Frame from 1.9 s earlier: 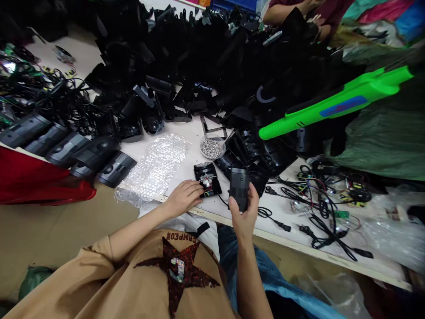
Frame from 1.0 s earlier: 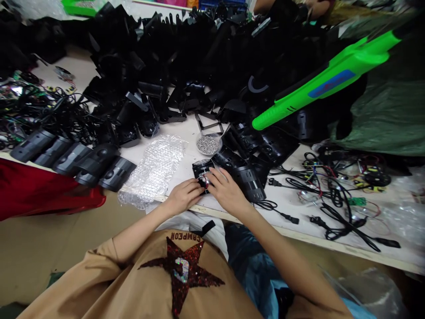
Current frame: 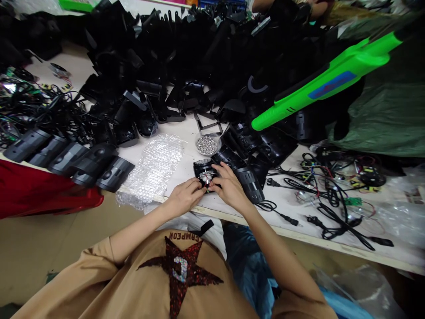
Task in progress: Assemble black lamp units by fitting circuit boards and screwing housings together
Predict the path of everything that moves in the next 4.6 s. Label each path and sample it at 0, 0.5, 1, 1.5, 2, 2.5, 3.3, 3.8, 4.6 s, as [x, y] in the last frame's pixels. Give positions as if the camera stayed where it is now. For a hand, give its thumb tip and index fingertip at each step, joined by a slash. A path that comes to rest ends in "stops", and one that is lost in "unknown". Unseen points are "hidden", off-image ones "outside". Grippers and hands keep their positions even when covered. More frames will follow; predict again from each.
curved black housing cover: [250, 184] [250, 184] [250, 184] [242, 180] [254, 181] [241, 170] stops
left hand: [202, 196]/[207, 191] [202, 195]/[207, 190] [202, 194]/[207, 189] [198, 192]/[205, 186] [200, 196]/[194, 155] [203, 201]/[204, 164] [209, 197]/[210, 181] [208, 197]/[210, 183] [210, 196]/[210, 185]
right hand: [211, 186]/[211, 188] [208, 184]/[209, 184] [210, 183]/[209, 183] [234, 186]/[241, 174] [245, 189]/[269, 170] [233, 176]/[254, 158] [216, 185]/[213, 182] [225, 192]/[222, 188] [221, 186]/[218, 184]

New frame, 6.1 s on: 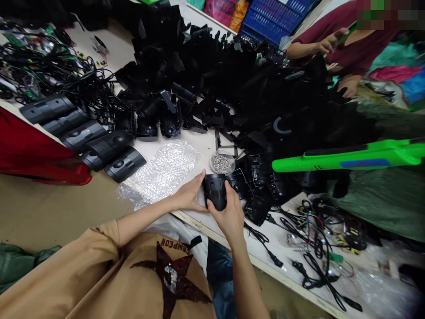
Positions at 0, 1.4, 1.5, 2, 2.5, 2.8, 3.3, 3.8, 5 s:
curved black housing cover: [216, 191] [214, 198] [215, 199] [217, 201] [216, 204] [218, 209] [219, 210] [218, 211] [216, 208]
black housing base with circuit board and cord: [208, 192] [204, 202] [204, 203] [207, 205] [209, 210] [208, 215] hidden hidden hidden
left hand: [209, 213]/[204, 169] [206, 220]/[209, 178] [205, 220]/[208, 177] [207, 206]/[209, 172] [205, 208]/[213, 183] [201, 214]/[215, 193] [204, 216]/[213, 195] [203, 217]/[213, 196] [204, 215]/[215, 192]
right hand: [212, 200]/[227, 181] [207, 207]/[226, 186] [207, 208]/[226, 186] [213, 211]/[229, 190] [214, 215]/[225, 192] [216, 221]/[225, 197] [219, 224]/[225, 199] [219, 224]/[222, 199] [217, 218]/[216, 194]

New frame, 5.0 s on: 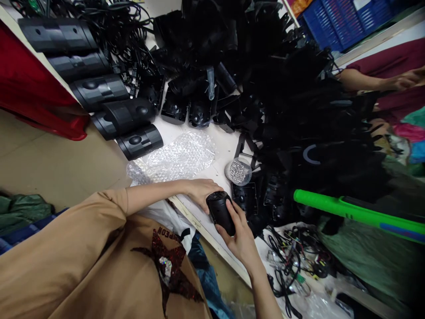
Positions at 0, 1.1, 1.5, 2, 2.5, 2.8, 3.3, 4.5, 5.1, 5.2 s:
curved black housing cover: [221, 213] [250, 218] [266, 219] [266, 223] stops
left hand: [208, 216]/[224, 197] [214, 198]/[226, 179] [222, 210]/[227, 206] [224, 195]/[222, 195] [224, 190]/[222, 191] [223, 195]/[221, 192] [224, 193]/[219, 191] stops
right hand: [221, 223]/[228, 201] [249, 223]/[255, 207] [257, 224]/[286, 222] [241, 204]/[233, 201] [241, 203]/[234, 199] [239, 202]/[234, 197] [238, 201]/[232, 200] stops

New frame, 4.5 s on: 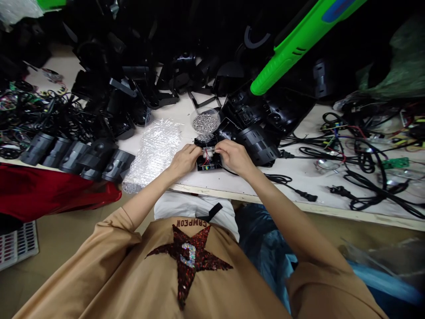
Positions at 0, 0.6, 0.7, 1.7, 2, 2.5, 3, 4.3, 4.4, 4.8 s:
curved black housing cover: [256, 145] [256, 145] [256, 145] [255, 145] [252, 144] [227, 150] [246, 143] [251, 141] stops
left hand: [199, 153]/[200, 155] [200, 153]/[199, 155] [200, 153]/[200, 155] [203, 165]/[190, 139] [208, 166]/[193, 139] [190, 141]/[194, 136] [199, 163]/[194, 135] [210, 178]/[219, 160] [209, 178]/[221, 156] [205, 178]/[198, 133]
right hand: [219, 149]/[214, 153] [217, 150]/[213, 151] [217, 150]/[214, 153] [256, 154]/[267, 137] [248, 158]/[266, 134] [219, 164]/[241, 137] [238, 155]/[264, 132] [230, 168]/[224, 167] [236, 162]/[236, 156] [249, 149]/[264, 125]

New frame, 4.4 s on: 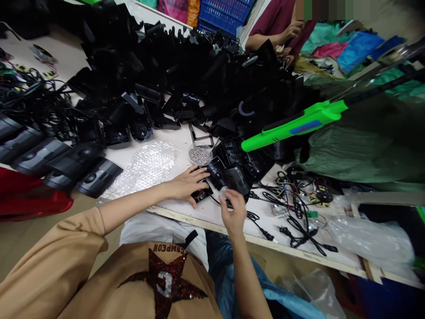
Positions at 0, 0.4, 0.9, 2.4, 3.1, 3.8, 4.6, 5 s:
curved black housing cover: [237, 182] [236, 179] [206, 186] [199, 193] [199, 193] [199, 194] stops
black housing base with circuit board and cord: [201, 188] [198, 186] [193, 187] [192, 200] [193, 203] [191, 205] stops
left hand: [197, 206]/[210, 188] [195, 207]/[197, 164] [197, 209]/[184, 166] [190, 199]/[191, 173] [188, 202]/[195, 179] [187, 203]/[198, 179] stops
right hand: [223, 197]/[223, 190] [231, 186]/[245, 170] [202, 196]/[215, 172] [199, 204]/[207, 180] [201, 205]/[207, 182] [202, 208]/[207, 185] [203, 209]/[207, 185] [204, 211]/[208, 186]

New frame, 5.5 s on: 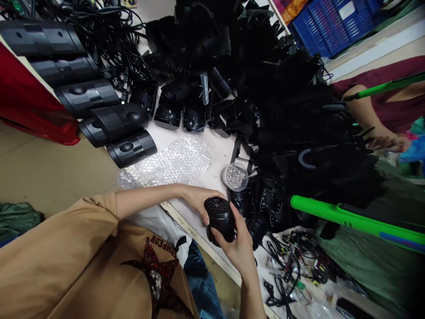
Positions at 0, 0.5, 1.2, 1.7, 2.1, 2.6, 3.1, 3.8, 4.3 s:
curved black housing cover: [220, 219] [220, 218] [219, 216] [215, 216] [214, 222] [219, 225] [224, 228] stops
left hand: [207, 226]/[227, 205] [207, 225]/[228, 203] [208, 224]/[226, 203] [205, 224]/[229, 200] [205, 222]/[239, 216] [207, 217]/[234, 218] [213, 231]/[238, 225] [213, 229]/[238, 225] [208, 241]/[239, 226]
right hand: [216, 226]/[232, 203] [217, 225]/[232, 203] [216, 223]/[231, 201] [211, 224]/[227, 202] [201, 225]/[228, 206] [207, 238]/[236, 223] [209, 240]/[238, 225] [230, 240]/[234, 232] [212, 240]/[237, 226]

